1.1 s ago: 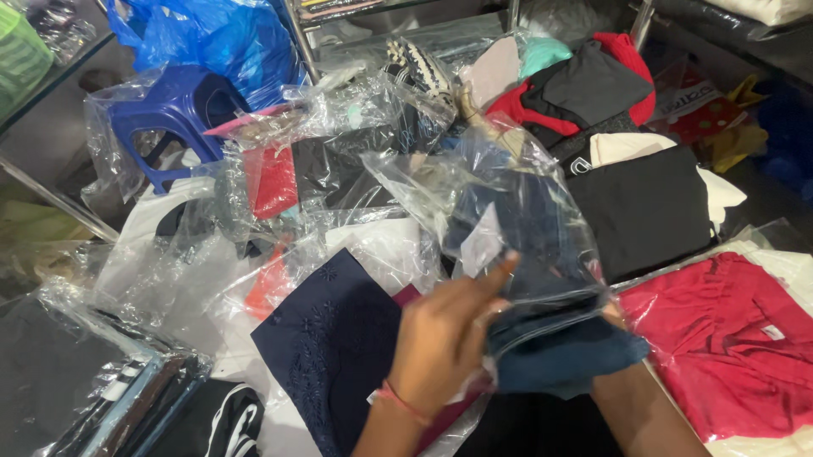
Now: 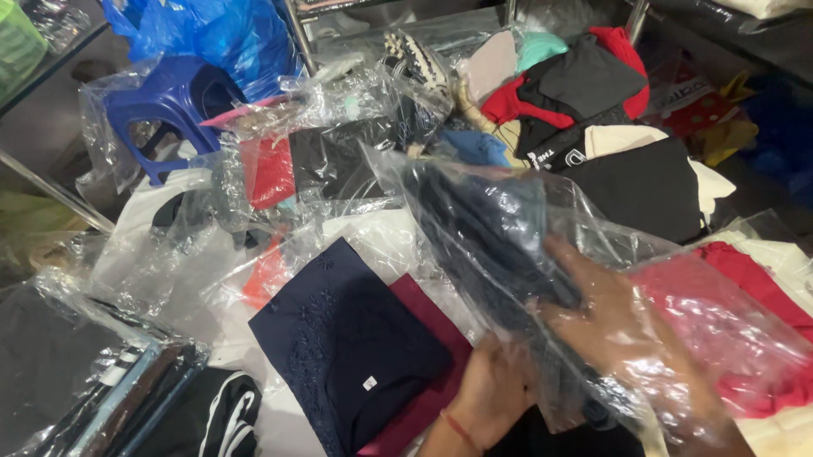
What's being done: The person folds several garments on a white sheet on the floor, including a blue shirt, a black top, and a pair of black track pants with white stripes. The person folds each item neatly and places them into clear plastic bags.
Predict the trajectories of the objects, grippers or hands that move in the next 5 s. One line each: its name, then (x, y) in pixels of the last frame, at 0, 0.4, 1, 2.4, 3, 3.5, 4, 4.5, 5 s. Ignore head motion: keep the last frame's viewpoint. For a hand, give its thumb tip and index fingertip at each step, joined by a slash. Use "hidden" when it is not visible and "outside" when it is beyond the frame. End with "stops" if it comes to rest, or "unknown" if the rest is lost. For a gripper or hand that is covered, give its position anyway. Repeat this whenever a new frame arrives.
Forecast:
folded blue jeans: (502, 260) (517, 379) (532, 363) (501, 372) (485, 273) (462, 247) (343, 226) (346, 285) (349, 285)
clear plastic bag: (540, 279) (536, 360) (546, 370) (501, 383) (472, 266) (450, 212) (336, 230) (352, 291) (355, 291)
left hand: (491, 315)/(537, 312) (451, 314)/(498, 297) (456, 351)/(499, 336) outside/(461, 428) (362, 347)/(372, 339) (318, 173)/(297, 193) (229, 285)/(231, 291) (302, 334)/(288, 360) (293, 372)/(318, 333)
right hand: (535, 310)/(550, 245) (606, 363)/(576, 298) outside/(492, 383) (653, 380)/(641, 306) (557, 174)/(549, 150) (551, 67)/(546, 80) (454, 197)/(440, 189) (431, 297)/(441, 310) (447, 280)/(449, 288)

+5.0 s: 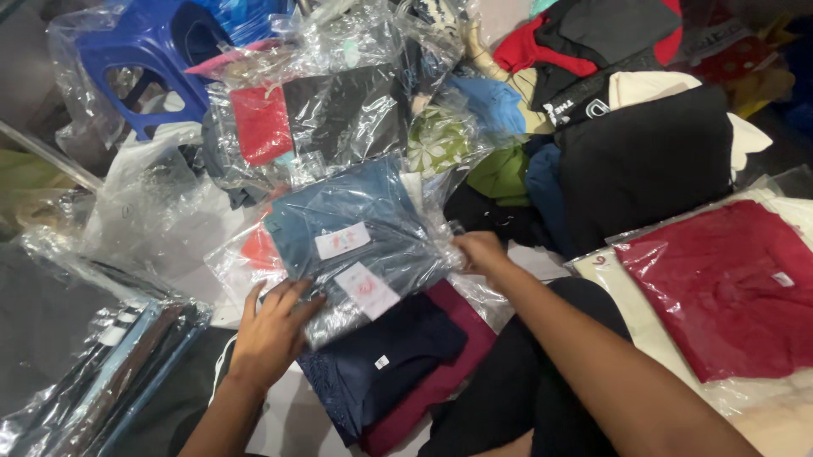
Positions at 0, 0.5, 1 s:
folded blue jeans: (353, 244) (322, 169) outside
clear plastic bag: (360, 250) (313, 149) outside
left hand: (298, 331)/(322, 292) (208, 131)/(225, 144) outside
right hand: (453, 239)/(455, 248) (481, 150)/(462, 139) (227, 245)/(208, 219)

